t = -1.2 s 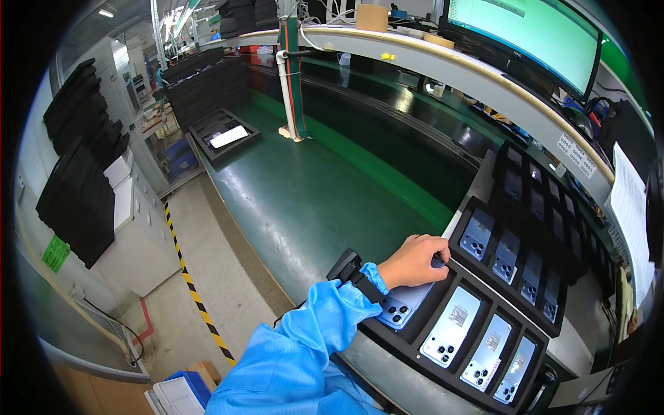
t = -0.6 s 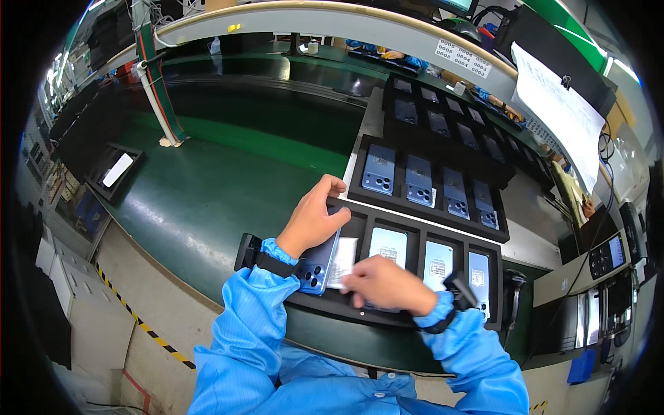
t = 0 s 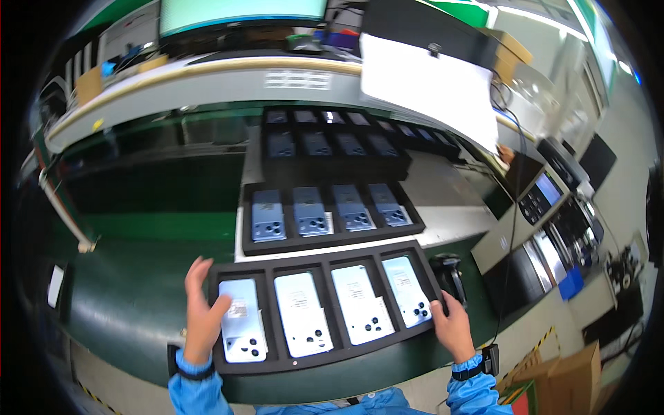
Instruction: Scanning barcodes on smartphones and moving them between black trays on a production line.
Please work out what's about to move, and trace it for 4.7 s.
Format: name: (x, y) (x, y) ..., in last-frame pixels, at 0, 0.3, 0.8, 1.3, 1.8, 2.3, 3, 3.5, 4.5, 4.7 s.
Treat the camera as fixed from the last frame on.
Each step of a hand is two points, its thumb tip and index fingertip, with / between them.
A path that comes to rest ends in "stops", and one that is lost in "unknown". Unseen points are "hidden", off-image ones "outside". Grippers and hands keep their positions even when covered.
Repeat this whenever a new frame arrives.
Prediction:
black foam tray of phones: (327, 307) (333, 302) (337, 208) (339, 202) stops
blue smartphone: (242, 320) (244, 312) (264, 205) (271, 202) stops
black barcode scanner: (450, 274) (450, 274) (453, 271) (454, 269) (433, 291) (429, 277) (419, 260) stops
blue smartphone: hidden hidden (403, 295) (403, 295) (403, 295) (403, 295) (362, 316) (360, 314) stops
left hand: (226, 299)/(208, 263) (227, 342)/(204, 310) (245, 211)/(234, 204) (306, 250)/(307, 245) (378, 258)/(389, 254) (340, 273)/(355, 268) (365, 286)/(360, 274) (365, 282)/(354, 267) (355, 278)/(342, 267) (356, 278)/(343, 266)
right hand: (435, 304)/(444, 293) (452, 298)/(461, 295) (427, 206)/(428, 206) (450, 281)/(469, 263) (430, 310)/(440, 273) (426, 292)/(437, 261) (417, 271)/(428, 247) stops

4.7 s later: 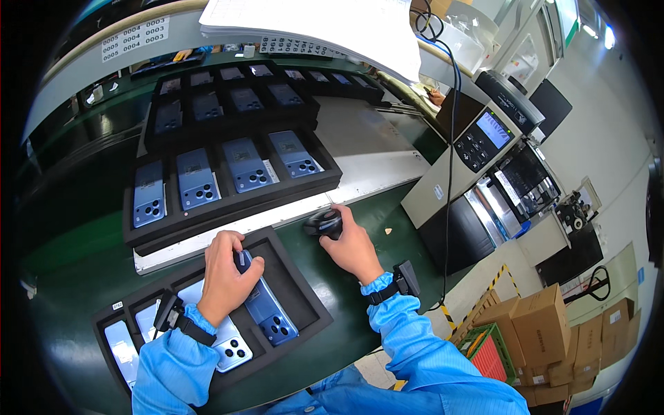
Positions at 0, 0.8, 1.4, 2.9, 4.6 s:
black barcode scanner: (326, 224) (334, 232) (334, 232) (334, 232) (347, 231)
blue smartphone: (221, 334) (221, 334) (221, 334) (221, 334) (207, 333)
white printed label: hidden (501, 193) (514, 182) hidden hidden
left hand: (255, 261)/(237, 250) (255, 260)/(237, 251) (258, 260)/(240, 231) (268, 268)/(261, 248) (194, 287)/(185, 282)
right hand: (325, 239)/(336, 207) (408, 204)/(431, 189) (500, 176)/(495, 171) (345, 255)/(360, 255) (349, 251)/(354, 243)

